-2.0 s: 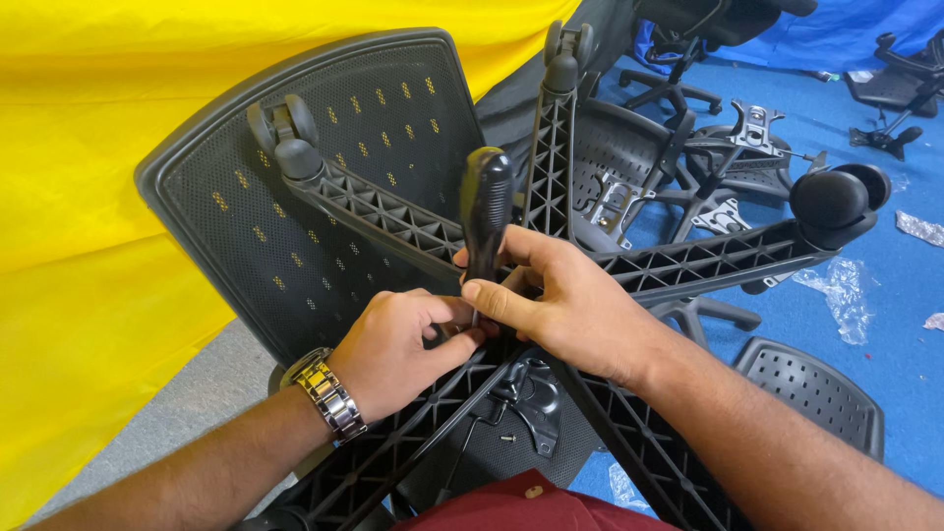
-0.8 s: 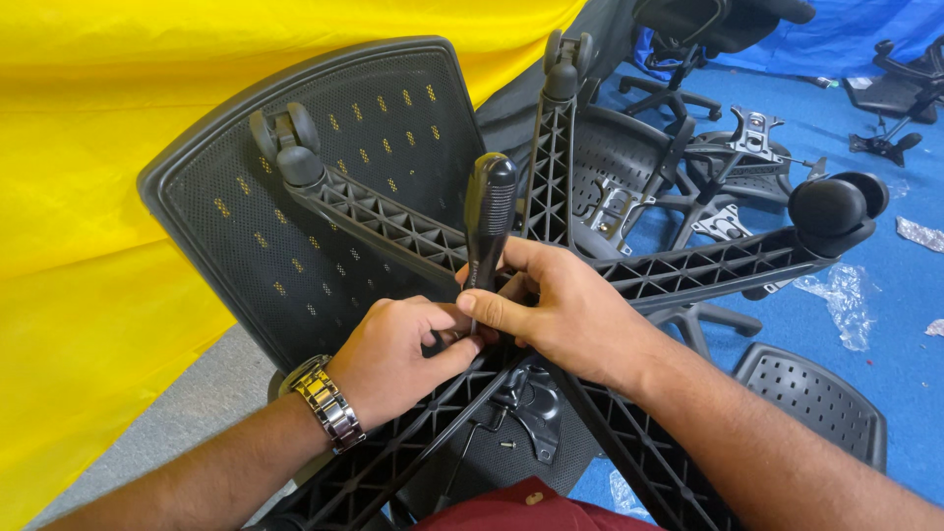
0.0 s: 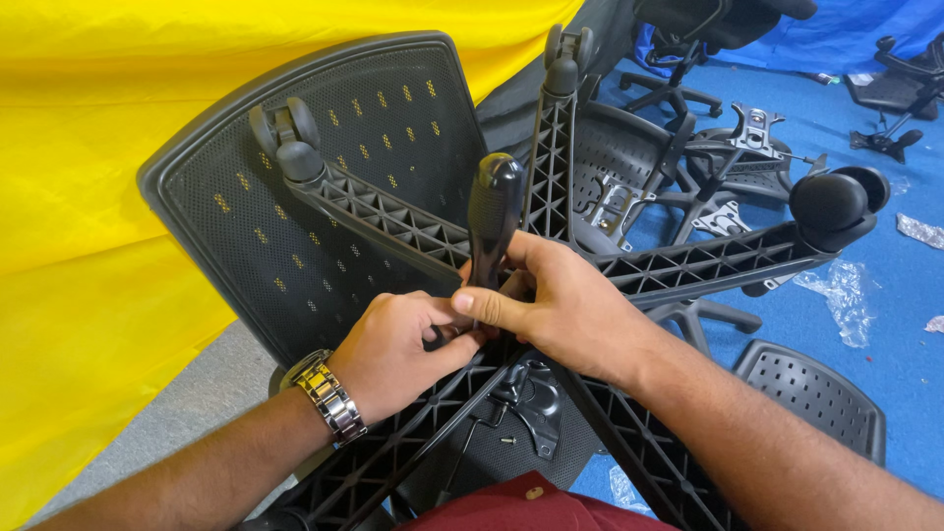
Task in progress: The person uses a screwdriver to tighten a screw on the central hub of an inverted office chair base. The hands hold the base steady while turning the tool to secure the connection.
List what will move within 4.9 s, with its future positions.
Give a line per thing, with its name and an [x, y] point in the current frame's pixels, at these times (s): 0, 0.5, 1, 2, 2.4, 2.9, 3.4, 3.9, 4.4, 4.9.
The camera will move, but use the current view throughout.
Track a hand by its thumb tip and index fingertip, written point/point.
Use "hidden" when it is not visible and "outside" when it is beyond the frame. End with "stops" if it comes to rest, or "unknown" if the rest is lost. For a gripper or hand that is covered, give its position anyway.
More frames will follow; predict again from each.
black-handled screwdriver: [491, 233] [488, 231] [493, 230] [491, 236] [479, 233] [486, 230] [486, 233] [485, 236] [467, 234] [468, 230]

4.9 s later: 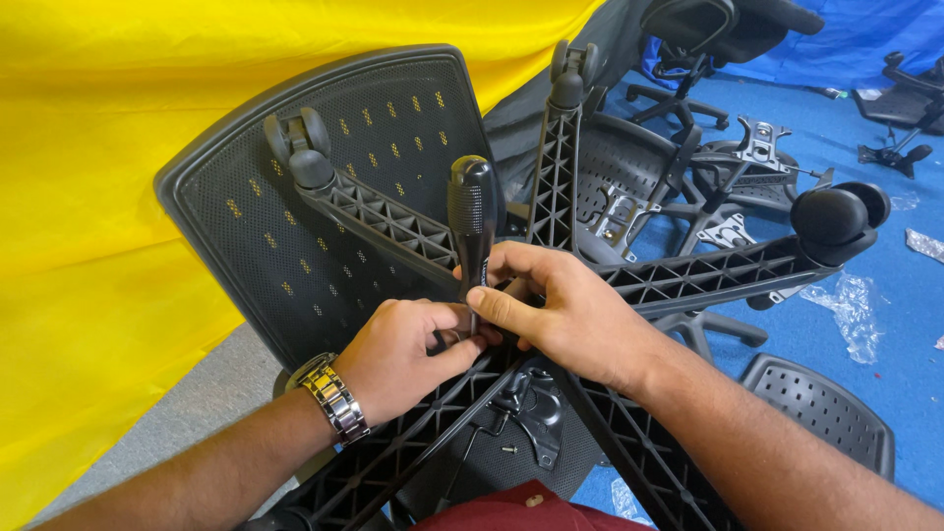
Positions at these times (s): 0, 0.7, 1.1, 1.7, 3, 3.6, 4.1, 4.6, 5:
black-handled screwdriver: [474, 237] [480, 237] [493, 237] [472, 237] [487, 238] [488, 234] [489, 241] [491, 242] [474, 237]
left hand: [479, 344]/[491, 336] [475, 345]/[482, 338] [478, 342]/[486, 322] [480, 348]/[482, 323] [480, 350]/[487, 336] [481, 345]/[484, 328] [480, 350]/[482, 333] [484, 354]/[483, 332] [474, 350]/[466, 353]
right hand: [471, 300]/[479, 309] [467, 301]/[465, 297] [470, 305]/[466, 272] [477, 303]/[479, 294] [487, 297]/[467, 287] [480, 295]/[464, 280] [474, 300]/[479, 283] [472, 301]/[480, 288] [480, 297]/[466, 296]

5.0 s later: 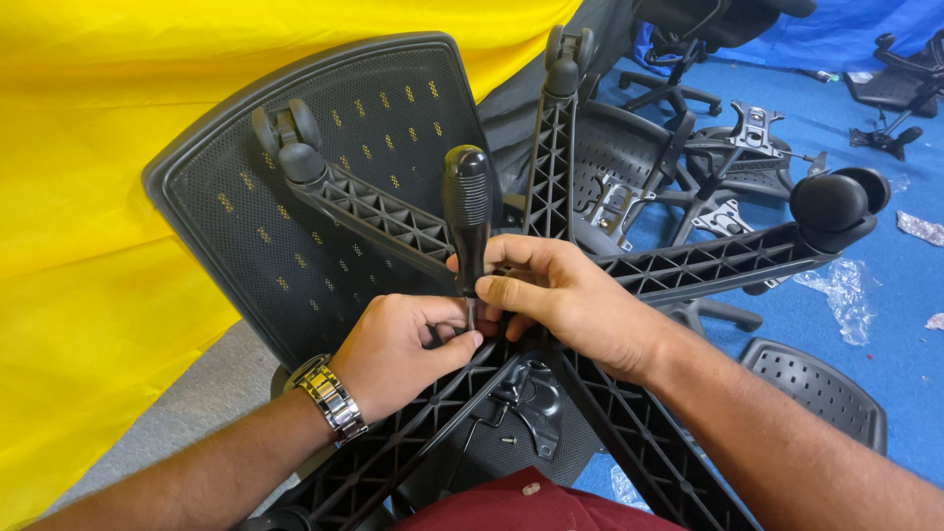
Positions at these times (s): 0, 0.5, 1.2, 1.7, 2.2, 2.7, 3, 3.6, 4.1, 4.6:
black-handled screwdriver: [469, 229] [475, 223] [477, 228] [479, 235] [491, 231] [482, 229] [477, 227] [474, 223] [487, 223] [555, 185]
left hand: [471, 343]/[463, 346] [476, 338]/[472, 334] [478, 338]/[475, 331] [480, 342]/[478, 331] [479, 344]/[482, 328] [480, 344]/[478, 329] [476, 340]/[475, 330] [476, 338]/[479, 325] [483, 348]/[483, 322] [492, 343]/[496, 310]
right hand: [476, 289]/[462, 289] [469, 286]/[449, 270] [471, 290]/[450, 271] [475, 296]/[466, 279] [467, 295]/[469, 277] [464, 291]/[474, 286] [478, 283]/[457, 262] [472, 284]/[453, 275] [468, 286]/[457, 265] [520, 233]/[510, 222]

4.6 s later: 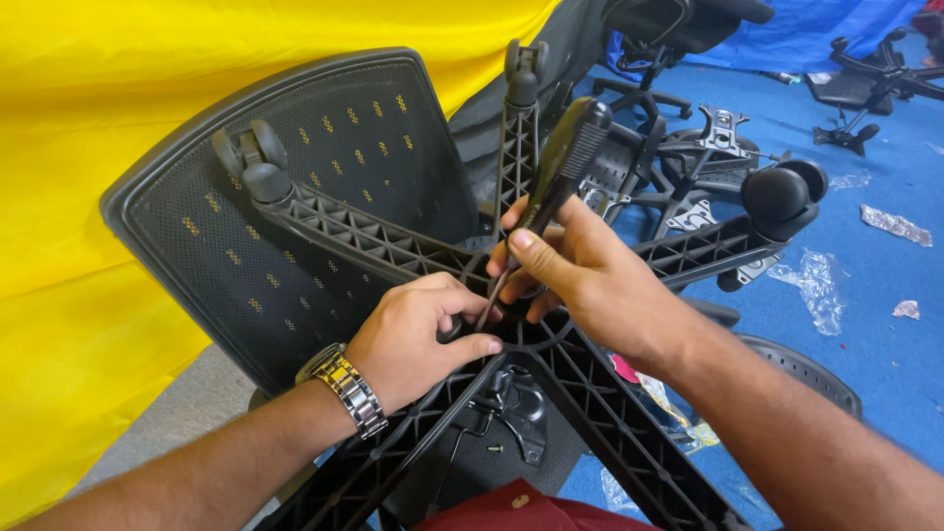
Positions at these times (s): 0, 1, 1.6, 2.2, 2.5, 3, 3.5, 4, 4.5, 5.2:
black-handled screwdriver: [550, 189] [521, 246] [516, 258] [497, 243] [502, 246] [497, 218] [478, 187] [492, 200] [498, 204] [505, 227]
black five-legged chair base with casters: [515, 307] [499, 305] [502, 307] [507, 291] [503, 286] [508, 268] [497, 254] [504, 274] [509, 277] [521, 299]
left hand: [493, 348]/[495, 315] [484, 361]/[481, 332] [493, 366]/[489, 336] [491, 366]/[492, 316] [472, 351]/[476, 310] [461, 314]/[469, 285] [445, 278]/[454, 248] [467, 281]/[458, 263] [476, 279]/[459, 275] [483, 296]/[463, 279]
right hand: [519, 237]/[507, 227] [489, 311]/[473, 292] [492, 326]/[478, 303] [462, 303]/[482, 284] [469, 306]/[471, 279] [464, 271]/[471, 250] [448, 245]/[451, 222] [469, 256]/[452, 235] [473, 263]/[450, 253] [480, 283]/[461, 267]

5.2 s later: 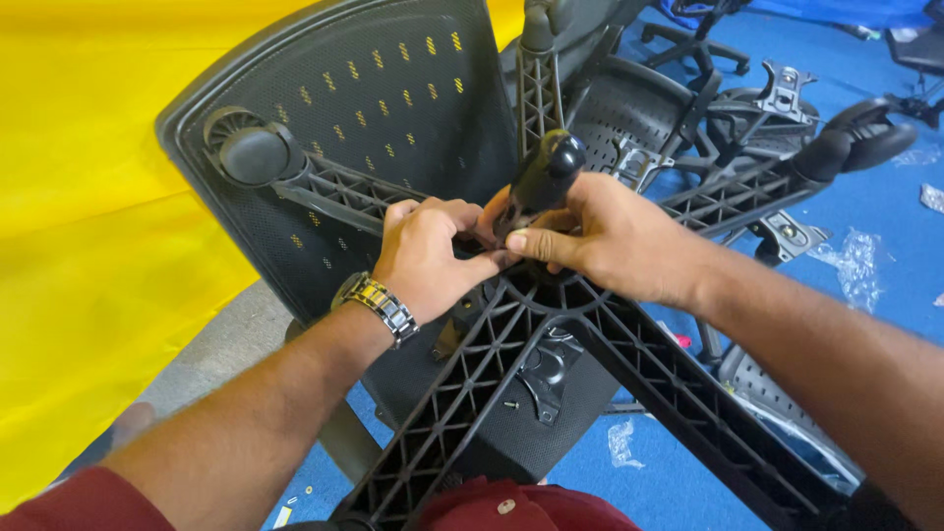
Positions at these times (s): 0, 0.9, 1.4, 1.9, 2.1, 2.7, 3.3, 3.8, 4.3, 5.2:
black five-legged chair base with casters: [546, 265] [555, 274] stops
right hand: [511, 244]/[490, 229] [513, 249]/[487, 223] [521, 254]/[488, 235] [514, 257]/[486, 230] [514, 253]/[493, 233] [508, 248]/[499, 233] [507, 263]/[504, 241] [514, 251]/[496, 228] [514, 254]/[494, 228] [506, 256]/[493, 239]

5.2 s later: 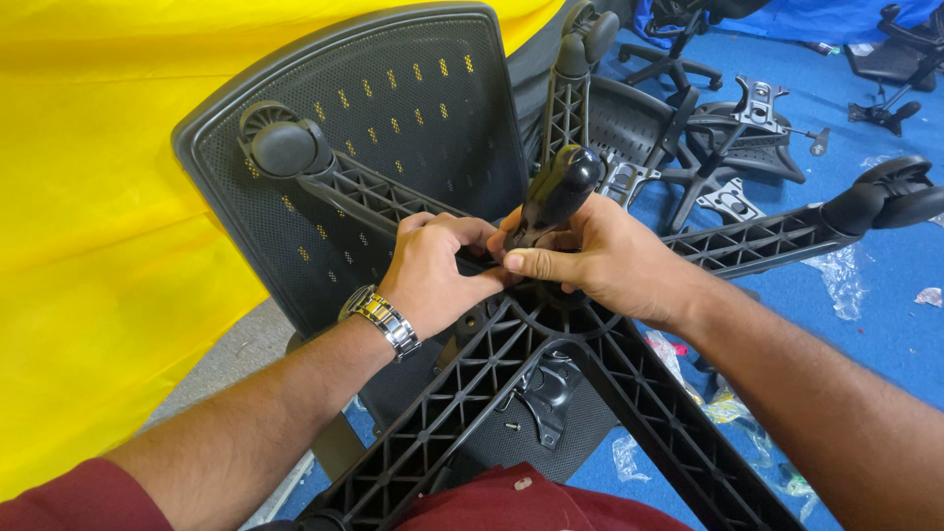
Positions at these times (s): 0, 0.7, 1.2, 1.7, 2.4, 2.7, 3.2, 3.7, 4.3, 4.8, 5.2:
black-handled screwdriver: [555, 196] [548, 200] [539, 207] [543, 201] [542, 197] [544, 197] [550, 202] [544, 204] stops
right hand: [510, 265]/[497, 248] [515, 267]/[492, 243] [515, 269]/[488, 247] [510, 265]/[500, 249] [522, 260]/[500, 222] [520, 259]/[497, 237] [520, 259]/[491, 247] [522, 262]/[494, 237] [521, 262]/[493, 236] [513, 266]/[492, 229] [500, 268]/[496, 252]

